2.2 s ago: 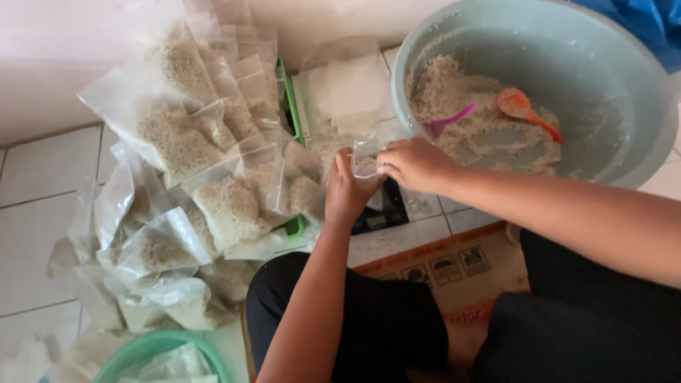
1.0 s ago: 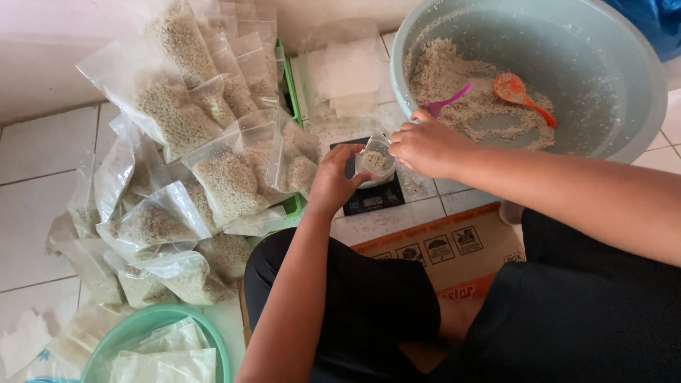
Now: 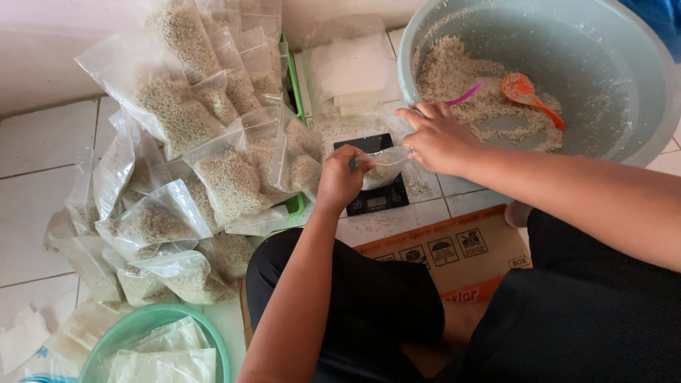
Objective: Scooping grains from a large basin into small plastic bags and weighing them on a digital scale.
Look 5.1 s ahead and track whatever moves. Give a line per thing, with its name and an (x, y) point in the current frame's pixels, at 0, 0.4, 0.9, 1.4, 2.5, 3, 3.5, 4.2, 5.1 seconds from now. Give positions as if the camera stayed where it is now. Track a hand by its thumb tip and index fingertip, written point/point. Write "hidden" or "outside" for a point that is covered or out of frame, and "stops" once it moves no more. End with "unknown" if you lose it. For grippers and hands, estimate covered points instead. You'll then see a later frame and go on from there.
left hand: (376, 165)/(366, 161) (373, 165)/(361, 157) (366, 166)/(356, 160) (373, 170)/(365, 161) (380, 171)/(373, 163) (383, 170)/(378, 169) (371, 170)/(361, 160) (370, 169)/(355, 166) (376, 169)/(370, 160)
right hand: (415, 154)/(413, 147) (410, 158)/(408, 145) (405, 159)/(406, 152) (403, 161)/(402, 154) (398, 162)/(397, 160) (397, 162)/(394, 161) (407, 157)/(408, 151) (408, 154)/(408, 149) (394, 165)/(398, 160)

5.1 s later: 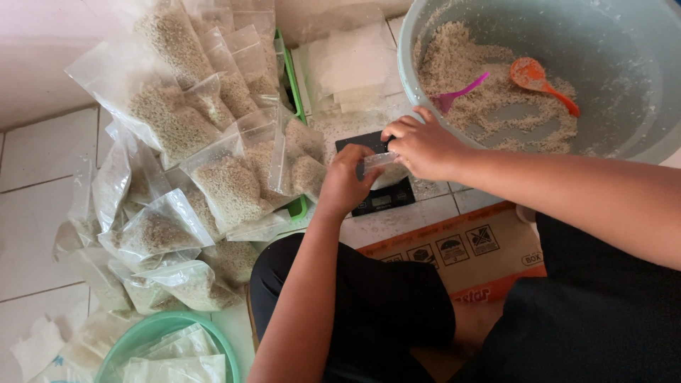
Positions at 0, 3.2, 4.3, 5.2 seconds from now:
small zip bag filled with grains: (384, 170) (107, 264) hidden hidden
left hand: (379, 168)/(372, 158) (94, 269)/(45, 273) (348, 108)/(332, 105) (341, 120)/(333, 119)
right hand: (399, 161)/(402, 155) (458, 128)/(453, 111) (431, 189)/(420, 176) (424, 186)/(422, 177)

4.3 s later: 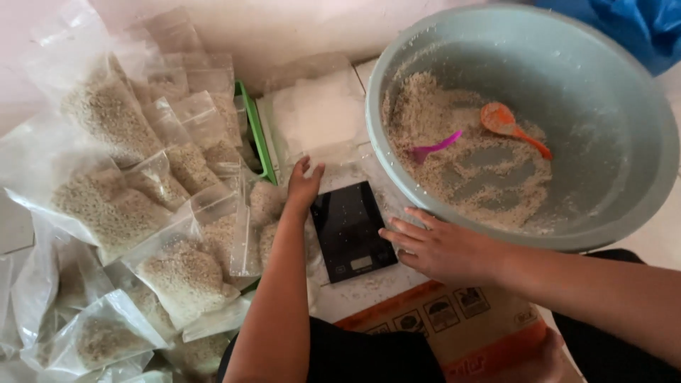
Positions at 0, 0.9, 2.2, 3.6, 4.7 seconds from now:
small clear zip bag: (338, 167) (327, 169) (366, 217) (373, 234) (371, 212)
left hand: (323, 164)/(307, 159) (316, 176)/(308, 173) (360, 256)/(303, 214) (410, 262)/(342, 203) (398, 244)/(363, 175)
right hand: (419, 263)/(407, 251) (412, 262)/(409, 251) (405, 211)/(399, 200) (388, 233)/(386, 223) (479, 161)/(482, 162)

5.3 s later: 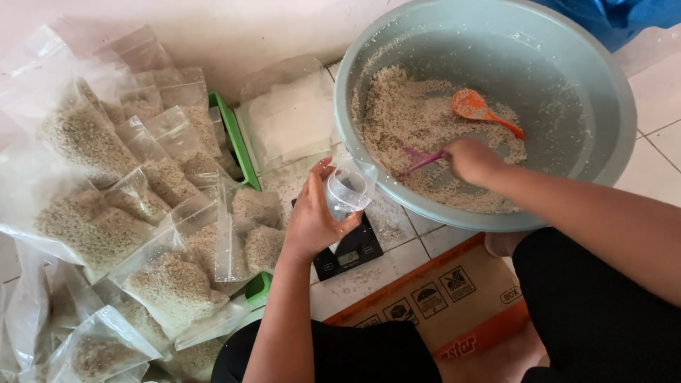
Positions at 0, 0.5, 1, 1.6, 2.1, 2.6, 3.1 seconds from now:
purple plastic spoon: (426, 160) (437, 166) (441, 146) (408, 125) (386, 142) (343, 166) (346, 143)
left hand: (361, 213)/(329, 159) (373, 217)/(337, 166) (371, 212)/(341, 164) (374, 203)/(338, 160) (376, 201)/(329, 155) (376, 198)/(330, 153) (368, 191)/(320, 150)
right hand: (449, 158)/(446, 162) (454, 166)/(454, 170) (473, 146)/(474, 142) (468, 111)/(464, 106) (441, 121)/(436, 120) (409, 147)/(411, 152) (424, 108)/(423, 115)

